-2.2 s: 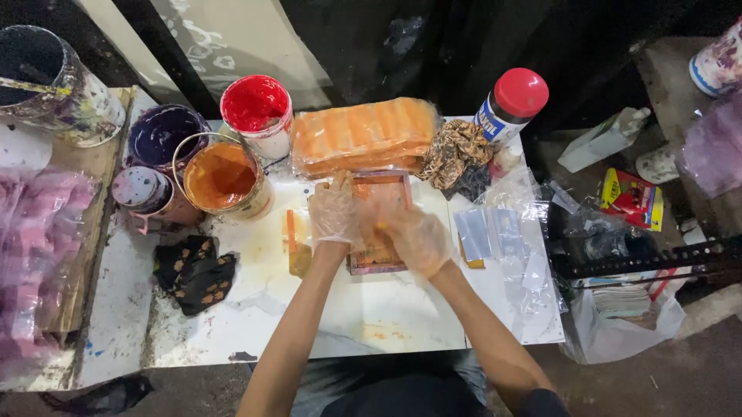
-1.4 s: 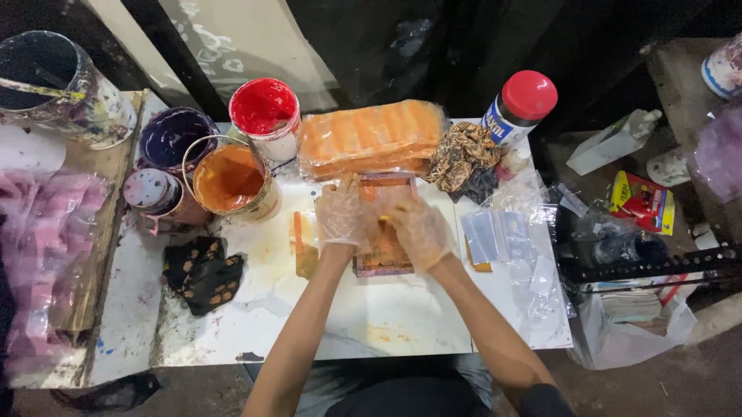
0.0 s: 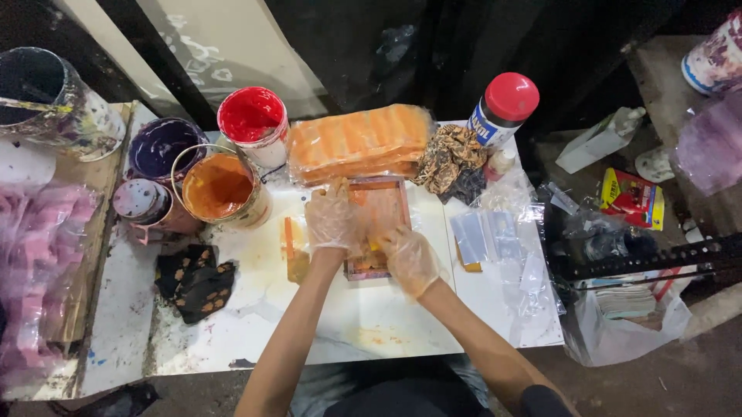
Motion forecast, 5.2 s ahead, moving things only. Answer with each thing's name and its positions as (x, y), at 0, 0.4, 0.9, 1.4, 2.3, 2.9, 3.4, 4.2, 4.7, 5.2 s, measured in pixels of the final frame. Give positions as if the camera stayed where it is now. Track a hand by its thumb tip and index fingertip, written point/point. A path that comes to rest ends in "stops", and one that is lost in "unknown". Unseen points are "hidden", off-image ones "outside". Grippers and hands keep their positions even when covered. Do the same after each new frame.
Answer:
small wooden screen-printing frame with orange ink: (377, 226) (377, 227) (378, 227) (377, 228) (377, 227) (377, 229) (380, 226) (420, 216) (432, 196) (395, 226)
small yellow squeegee: (376, 246) (375, 254) (378, 189) (374, 186) (387, 190) stops
clear plastic sheet with orange stripes: (296, 235) (296, 235) (296, 235) (296, 235) (316, 233) (316, 233) (316, 233) (326, 234) (322, 236) (314, 236)
left hand: (340, 204)/(343, 187) (340, 200)/(344, 186) (335, 205)/(344, 176) (334, 204)/(340, 180) (273, 230)/(274, 230) (296, 235)/(277, 228) (296, 237)/(277, 224) (288, 234)/(270, 228) (288, 242)/(268, 231) (255, 238)/(252, 251)
right hand: (389, 253)/(385, 254) (384, 252)/(378, 259) (387, 185)/(381, 185) (391, 186)/(383, 174) (404, 205)/(408, 199) (396, 216)/(399, 208) (404, 211)/(404, 206) (432, 199)/(431, 185) (451, 178)/(454, 166) (415, 210)/(418, 198)

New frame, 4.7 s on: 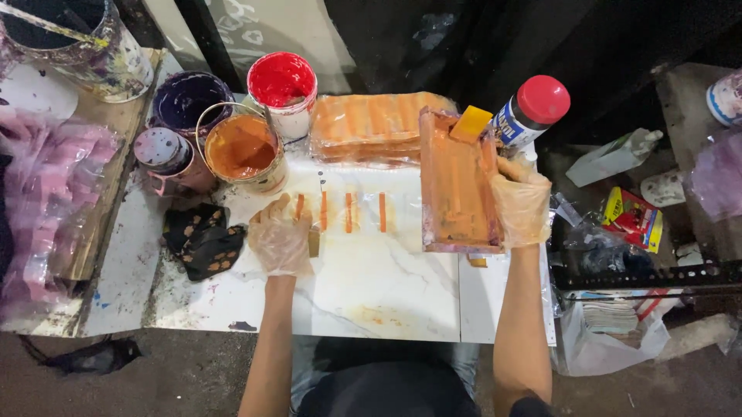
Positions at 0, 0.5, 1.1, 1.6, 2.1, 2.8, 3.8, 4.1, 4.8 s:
small wooden screen-printing frame with orange ink: (459, 183) (414, 209) (417, 214) (415, 214) (402, 216) (407, 214) (406, 215) (410, 215) (412, 212)
small yellow squeegee: (471, 124) (471, 124) (471, 124) (471, 124) (471, 124) (471, 124) (471, 124) (471, 124) (410, 173)
clear plastic sheet with orange stripes: (337, 211) (329, 210) (331, 209) (329, 208) (324, 208) (322, 209) (327, 209) stops
left hand: (303, 212)/(285, 198) (272, 204)/(266, 216) (281, 211)/(281, 214) (296, 216)/(291, 215) (284, 220)/(276, 209) (280, 221)/(272, 206) (276, 214)/(271, 206) (285, 215)/(283, 208) (386, 180)/(377, 188)
right hand: (481, 167)/(485, 156) (436, 196)/(441, 185) (444, 204)/(448, 194) (440, 205)/(443, 194) (432, 204)/(431, 198) (431, 200)/(434, 194) (431, 203)/(433, 201) (440, 190)/(443, 186) (410, 181)/(411, 177)

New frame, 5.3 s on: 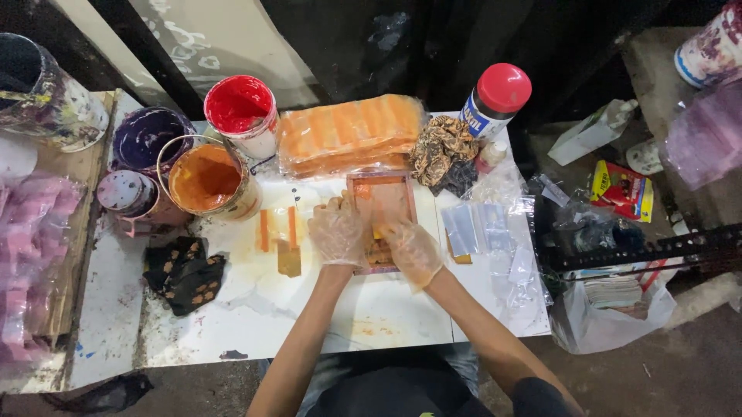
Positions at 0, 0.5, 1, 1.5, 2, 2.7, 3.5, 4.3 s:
small yellow squeegee: (379, 233) (372, 200) (383, 238) (376, 210) (386, 208) (383, 225) (389, 247) (383, 248)
right hand: (385, 236)/(382, 239) (377, 204)/(370, 202) (391, 238)/(386, 242) (380, 211)/(378, 213) (394, 210)/(391, 214) (386, 220)/(392, 224) (418, 223)/(427, 224) (394, 254)/(395, 254)

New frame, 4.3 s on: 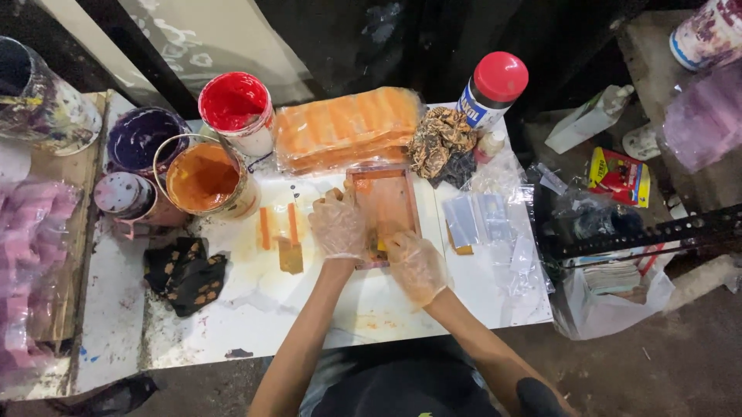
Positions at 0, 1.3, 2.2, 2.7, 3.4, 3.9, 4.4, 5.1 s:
small yellow squeegee: (383, 243) (391, 209) (381, 211) (381, 235) (383, 178) (381, 191) (379, 210) (388, 243)
right hand: (394, 249)/(394, 249) (387, 213)/(392, 216) (381, 206)/(384, 210) (386, 228)/(387, 238) (383, 183)/(385, 189) (381, 193)/(379, 196) (385, 212)/(385, 216) (397, 244)/(396, 246)

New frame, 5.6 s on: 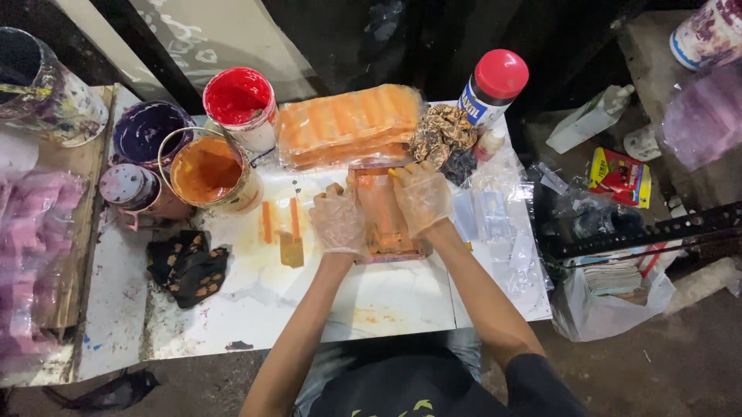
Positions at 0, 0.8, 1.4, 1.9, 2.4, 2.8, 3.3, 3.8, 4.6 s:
small yellow squeegee: (395, 174) (378, 239) (394, 182) (377, 184) (379, 217) (389, 242) (397, 190) (387, 170) (324, 273)
clear plastic sheet with orange stripes: (294, 218) (294, 218) (294, 218) (294, 218) (294, 218) (294, 218) (294, 218) (294, 218) (326, 217)
left hand: (351, 197)/(353, 180) (354, 195)/(354, 183) (354, 196)/(354, 184) (356, 194)/(353, 183) (358, 199)/(356, 188) (356, 201)/(354, 187) (352, 210)/(355, 186) (353, 201)/(349, 179) (317, 188)/(320, 180)
right hand: (393, 180)/(399, 181) (390, 245)/(388, 250) (389, 186)/(392, 181) (376, 179)/(375, 176) (394, 212)/(391, 217) (405, 241)/(401, 247) (395, 192)/(397, 187) (391, 169)/(393, 163) (407, 208)/(414, 212)

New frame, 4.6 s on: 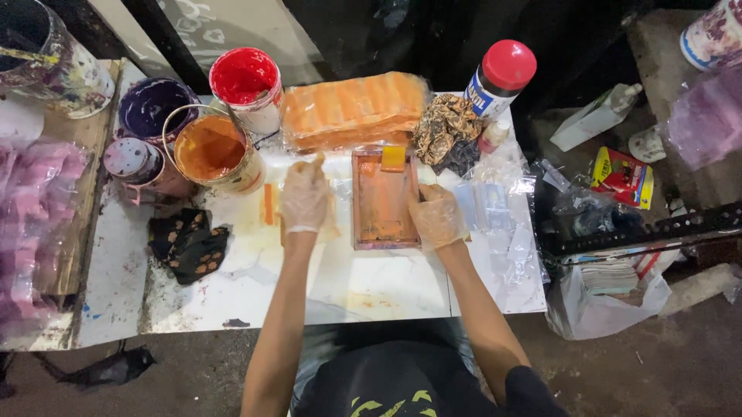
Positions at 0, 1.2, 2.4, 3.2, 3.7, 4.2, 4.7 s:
small wooden screen-printing frame with orange ink: (385, 198) (427, 162) (366, 267) stops
clear plastic sheet with orange stripes: (328, 203) (337, 199) (325, 199) (326, 199) (361, 189) (401, 196) (427, 178)
left hand: (320, 172)/(324, 164) (326, 185)/(322, 174) (257, 197)/(251, 203) (257, 200)/(252, 200) (366, 196)/(345, 134) (357, 223)/(361, 211) (379, 204)/(357, 156)
right hand: (409, 196)/(416, 200) (454, 154)/(452, 147) (368, 231)/(367, 230) (391, 188)/(389, 184) (401, 165)/(392, 166) (484, 134)/(485, 148) (485, 143)/(485, 156)

